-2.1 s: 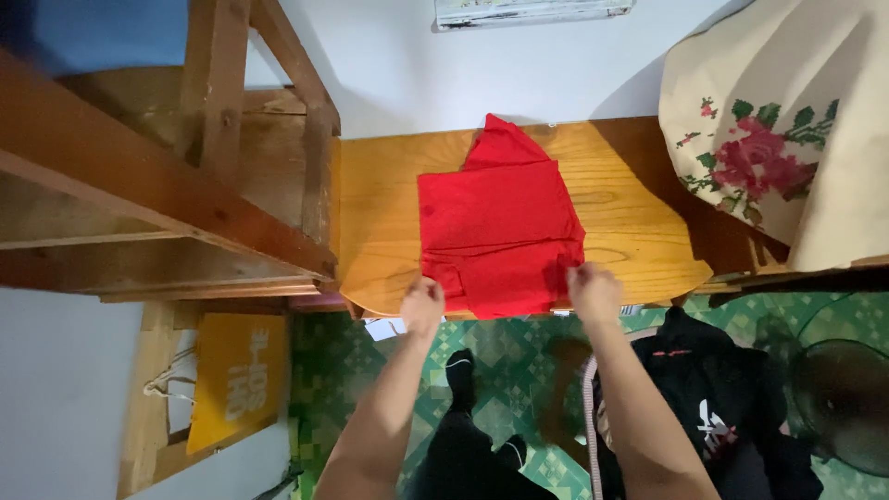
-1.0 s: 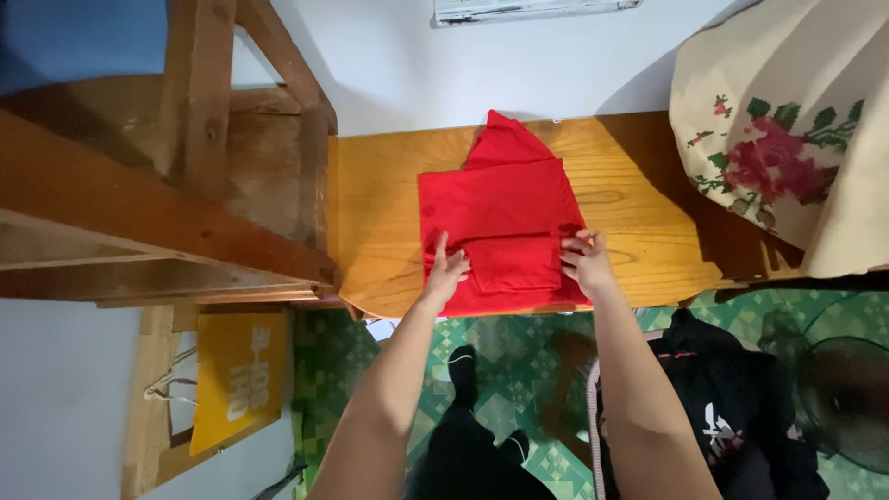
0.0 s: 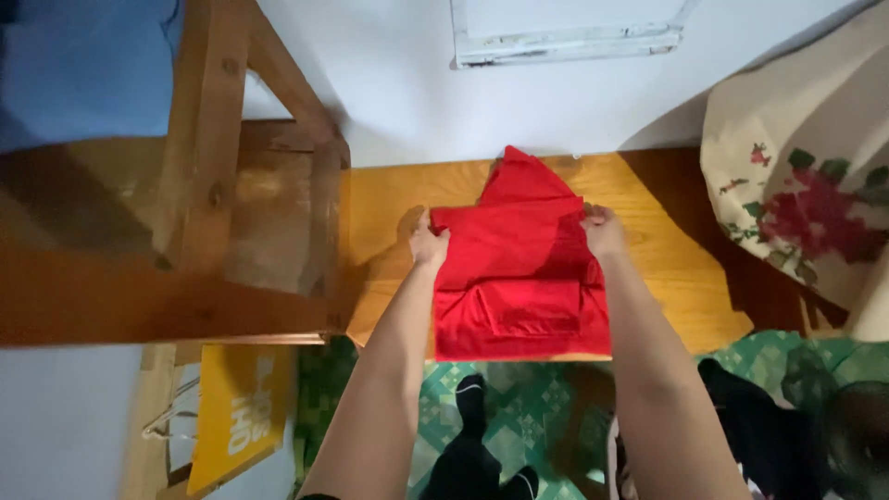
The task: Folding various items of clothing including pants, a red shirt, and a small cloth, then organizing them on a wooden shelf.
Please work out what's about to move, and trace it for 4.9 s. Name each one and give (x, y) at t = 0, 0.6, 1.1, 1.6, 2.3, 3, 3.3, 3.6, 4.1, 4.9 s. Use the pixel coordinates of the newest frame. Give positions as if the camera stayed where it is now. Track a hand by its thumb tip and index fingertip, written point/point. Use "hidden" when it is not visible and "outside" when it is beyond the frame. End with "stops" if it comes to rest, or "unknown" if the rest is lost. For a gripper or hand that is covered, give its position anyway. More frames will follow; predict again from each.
red T-shirt: (517, 267) (517, 267) (517, 299) stops
left hand: (450, 225)/(426, 204) (436, 229)/(438, 218) (435, 312)/(448, 305) (478, 301)/(478, 285) (500, 297)/(500, 288) (521, 278)/(523, 275) (528, 286)/(528, 279) (527, 279)/(521, 274) (517, 292)/(494, 282) (504, 320)/(509, 281)
right hand: (585, 219)/(591, 211) (579, 230)/(581, 218) (577, 317)/(583, 302) (581, 297)/(588, 303) (581, 308)/(584, 302) (581, 303)/(582, 299) (586, 311)/(590, 307) (585, 312)/(592, 309) (582, 298)/(587, 298) (590, 283)/(594, 263)

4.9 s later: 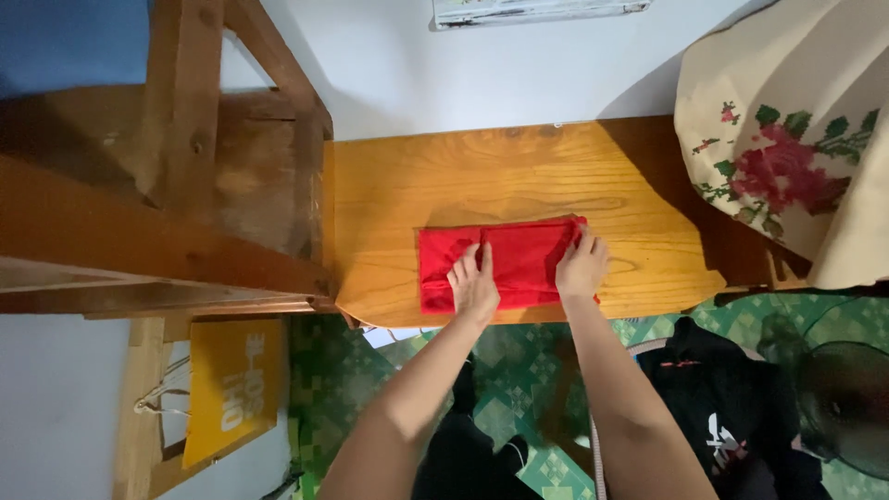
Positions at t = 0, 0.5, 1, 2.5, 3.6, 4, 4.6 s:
red T-shirt: (506, 264) (504, 267) (504, 266) (502, 251) (512, 233) (512, 225) (512, 225)
left hand: (489, 283)/(493, 245) (484, 274)/(469, 245) (521, 321)/(517, 283) (455, 285)/(484, 260) (471, 230)/(467, 233) (516, 230)/(497, 200) (495, 218)/(466, 192)
right hand: (571, 244)/(575, 225) (531, 261)/(552, 236) (542, 255)/(555, 231) (530, 291)/(513, 264) (554, 231)/(558, 233) (522, 225)/(544, 200) (537, 220)/(565, 201)

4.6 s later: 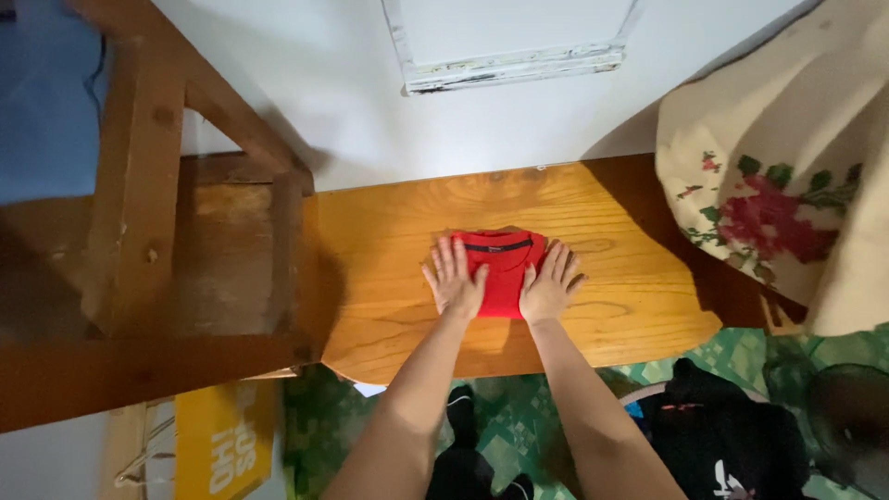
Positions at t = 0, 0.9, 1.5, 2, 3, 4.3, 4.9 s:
red T-shirt: (501, 272) (486, 369) (361, 461) outside outside (107, 37) (39, 76)
left hand: (484, 267)/(453, 240) (469, 363)/(439, 359) (321, 444)/(306, 431) outside outside (24, 84)/(3, 40) outside
right hand: (527, 265)/(554, 245) (501, 367)/(523, 340) (392, 458)/(376, 424) outside/(96, 497) outside (153, 82)/(125, 15) (47, 130)/(53, 53)

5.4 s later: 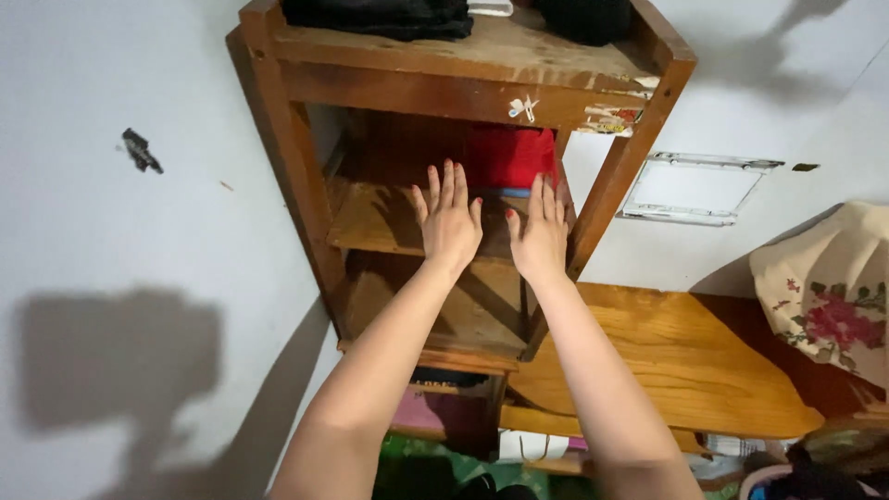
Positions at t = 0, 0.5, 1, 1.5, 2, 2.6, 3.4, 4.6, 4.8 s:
left hand: (477, 199)/(458, 167) (541, 262)/(518, 213) (639, 323)/(630, 270) (752, 370)/(743, 312) (852, 459)/(845, 402) outside/(832, 496) outside outside/(888, 484) outside/(883, 494)
right hand: (512, 214)/(539, 178) (563, 268)/(604, 229) (658, 332)/(711, 301) (780, 370)/(837, 337) (862, 455)/outside outside outside outside/(857, 491) outside

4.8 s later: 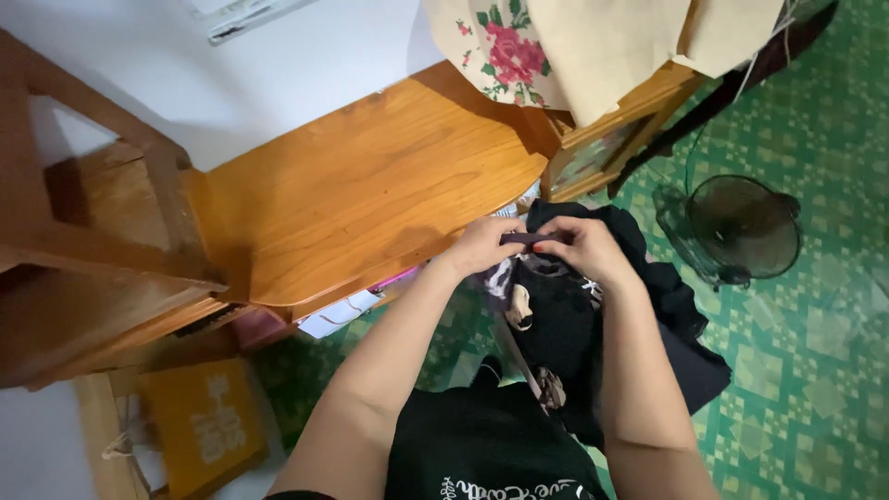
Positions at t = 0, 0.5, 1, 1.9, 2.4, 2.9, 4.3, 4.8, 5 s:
dark skull-print cloth: (520, 261) (471, 239) (424, 226) (274, 155) (334, 202) (358, 198) (338, 182) stops
left hand: (522, 246)/(526, 237) (449, 239)/(459, 220) (401, 234)/(394, 229) (236, 210)/(234, 190) (306, 267)/(311, 253) (314, 199)/(302, 191) (325, 195)/(316, 181) (346, 190)/(345, 172) (329, 197)/(322, 181)
right hand: (535, 248)/(535, 234) (508, 212)/(506, 211) (434, 185)/(436, 183) (383, 166)/(366, 161) (412, 220)/(407, 214) (395, 168)/(411, 174) (349, 189)/(358, 165) (352, 186)/(361, 162) (358, 187)/(376, 162)

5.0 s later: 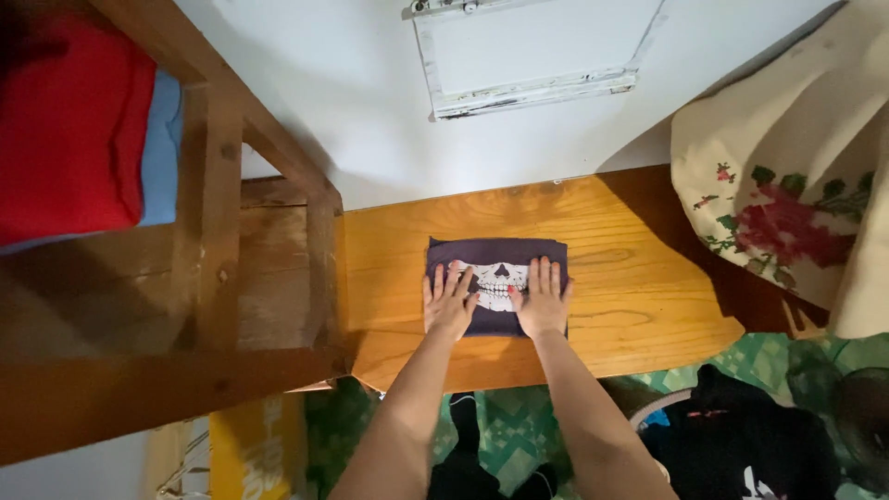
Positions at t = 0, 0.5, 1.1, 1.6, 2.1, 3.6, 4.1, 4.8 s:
dark skull-print cloth: (496, 286) (518, 334) (509, 335) (521, 320) (515, 312) (515, 312) (518, 320) (517, 320)
left hand: (478, 292)/(471, 267) (492, 371)/(494, 362) (480, 337)/(476, 345) (470, 284)/(462, 277) (476, 318)/(470, 313) (517, 338)/(512, 306) (508, 343)/(504, 312) (515, 344)/(503, 315)
right hand: (509, 287)/(534, 261) (548, 347)/(569, 340) (524, 308)/(532, 298) (549, 277)/(560, 275) (559, 318)/(565, 316) (515, 325)/(529, 293) (535, 317)/(531, 296) (545, 312)/(542, 285)

